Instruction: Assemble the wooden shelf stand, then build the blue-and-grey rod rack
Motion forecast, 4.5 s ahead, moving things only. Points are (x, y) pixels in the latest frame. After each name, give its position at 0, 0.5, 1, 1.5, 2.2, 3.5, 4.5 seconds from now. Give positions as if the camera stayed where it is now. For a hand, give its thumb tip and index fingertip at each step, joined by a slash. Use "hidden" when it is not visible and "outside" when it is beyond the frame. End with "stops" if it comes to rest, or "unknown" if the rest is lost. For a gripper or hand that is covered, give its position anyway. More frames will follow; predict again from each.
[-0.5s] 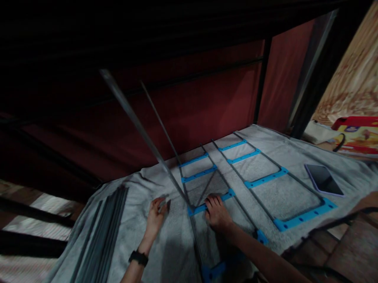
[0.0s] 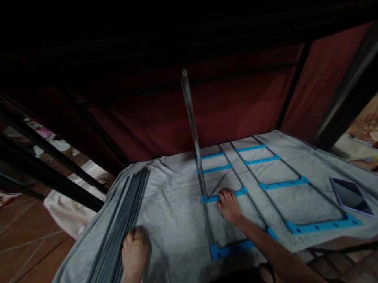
grey metal rod: hidden hidden (149, 205) (158, 172) (145, 136) (168, 124) hidden
left hand: (140, 240)/(139, 231) (134, 235)/(134, 234) (154, 215)/(149, 222) (174, 180)/(169, 191) (181, 173)/(179, 183) (194, 147)/(193, 154) unknown

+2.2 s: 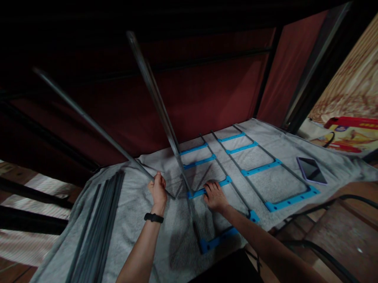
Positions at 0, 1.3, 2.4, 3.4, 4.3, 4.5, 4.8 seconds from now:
grey metal rod: (106, 135) (139, 119) hidden (145, 102) (153, 107) (152, 106) (150, 105)
left hand: (160, 173)/(158, 185) (174, 143)/(173, 151) unknown

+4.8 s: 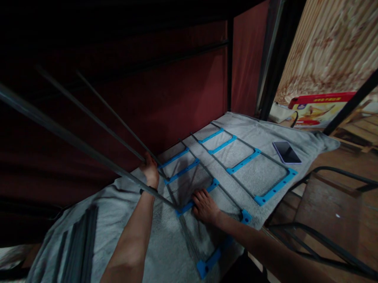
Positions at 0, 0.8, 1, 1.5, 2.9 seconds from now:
grey metal rod: (119, 119) (119, 119) (119, 119) (119, 119) (79, 176)
grey metal rod: (103, 124) (104, 126) (107, 126) (122, 135) (78, 190)
grey metal rod: (90, 151) (90, 151) (90, 151) (90, 151) outside
left hand: (145, 154)/(151, 163) (147, 155)/(152, 161) (151, 154)/(153, 159) (176, 248)/(171, 241) (207, 252)/(201, 235)
right hand: (193, 209)/(191, 199) (193, 209)/(191, 199) (193, 208)/(192, 199) (194, 208)/(192, 199) (222, 187)/(227, 184)

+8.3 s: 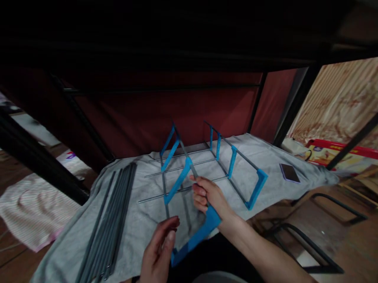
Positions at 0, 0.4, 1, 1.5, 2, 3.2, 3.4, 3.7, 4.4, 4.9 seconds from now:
grey metal rod: (180, 190) (180, 190) (180, 190) (185, 188) (187, 187) (189, 189) (189, 189) (190, 189) (192, 190) (193, 190)
blue-and-grey ladder-shaped side frame: (177, 177) (144, 181) (119, 181) (119, 180) (123, 180) (132, 186) (133, 187) (132, 188) (126, 192) (131, 193)
left hand: (173, 233)/(176, 221) (152, 242)/(149, 239) (90, 238)/(96, 242) (95, 232)/(103, 238) (110, 230)/(115, 237) unknown
right hand: (196, 178)/(192, 178) (138, 182)/(142, 187) (135, 198)/(130, 197) (165, 198)/(161, 198) (165, 198)/(161, 199) (163, 203)/(162, 204) (163, 203)/(161, 203) (162, 203)/(161, 204) (162, 207)/(162, 208) (163, 207)/(161, 209)

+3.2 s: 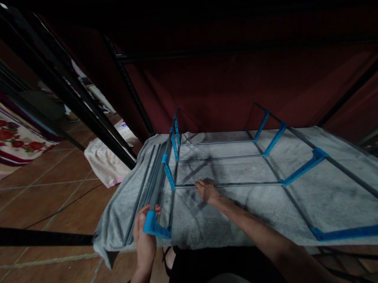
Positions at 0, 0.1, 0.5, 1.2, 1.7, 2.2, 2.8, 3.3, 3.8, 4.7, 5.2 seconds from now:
grey metal rod: (219, 142) (219, 142) (219, 142) (219, 142) (219, 142) (219, 142) (219, 142) (219, 142) (219, 142) (226, 152) (228, 153)
grey metal rod: (221, 158) (221, 158) (221, 158) (221, 158) (221, 158) (221, 158) (221, 158) (221, 158) (221, 158) (230, 171) (233, 170)
grey metal rod: (228, 185) (228, 185) (228, 184) (231, 186) (231, 186) (231, 186) (231, 186) (226, 188) (226, 188) (231, 206) (234, 208)
blue-and-grey ladder-shaped side frame: (294, 160) (294, 160) (294, 160) (294, 160) (294, 160) (294, 160) (294, 160) (294, 160) (298, 157) (329, 186) (309, 179)
blue-and-grey ladder-shaped side frame: (170, 166) (170, 166) (169, 166) (165, 169) (168, 170) (168, 170) (170, 168) (169, 172) (169, 169) (166, 180) (169, 179)
right hand: (197, 190)/(195, 189) (196, 189)/(194, 188) (196, 189)/(194, 188) (196, 193)/(194, 193) (196, 194)/(194, 193) (196, 194)/(194, 194) (197, 196)/(194, 191) (258, 217)/(251, 205) (297, 200)/(296, 197) (318, 239)/(316, 236) (308, 232)/(310, 224)

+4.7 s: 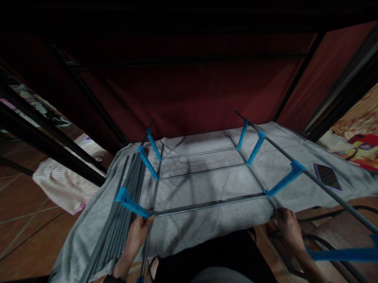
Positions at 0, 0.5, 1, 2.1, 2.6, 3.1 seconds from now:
blue-and-grey ladder-shaped side frame: (139, 191) (140, 189) (140, 189) (138, 174) (141, 177) (143, 176)
left hand: (153, 216)/(152, 214) (129, 228)/(125, 220) (162, 198)/(157, 189) (162, 161)/(162, 160) (164, 162)/(164, 161) (165, 162)/(165, 161)
right hand: (277, 214)/(276, 212) (269, 210)/(270, 203) (216, 175)/(210, 170) (190, 157)/(188, 158) stops

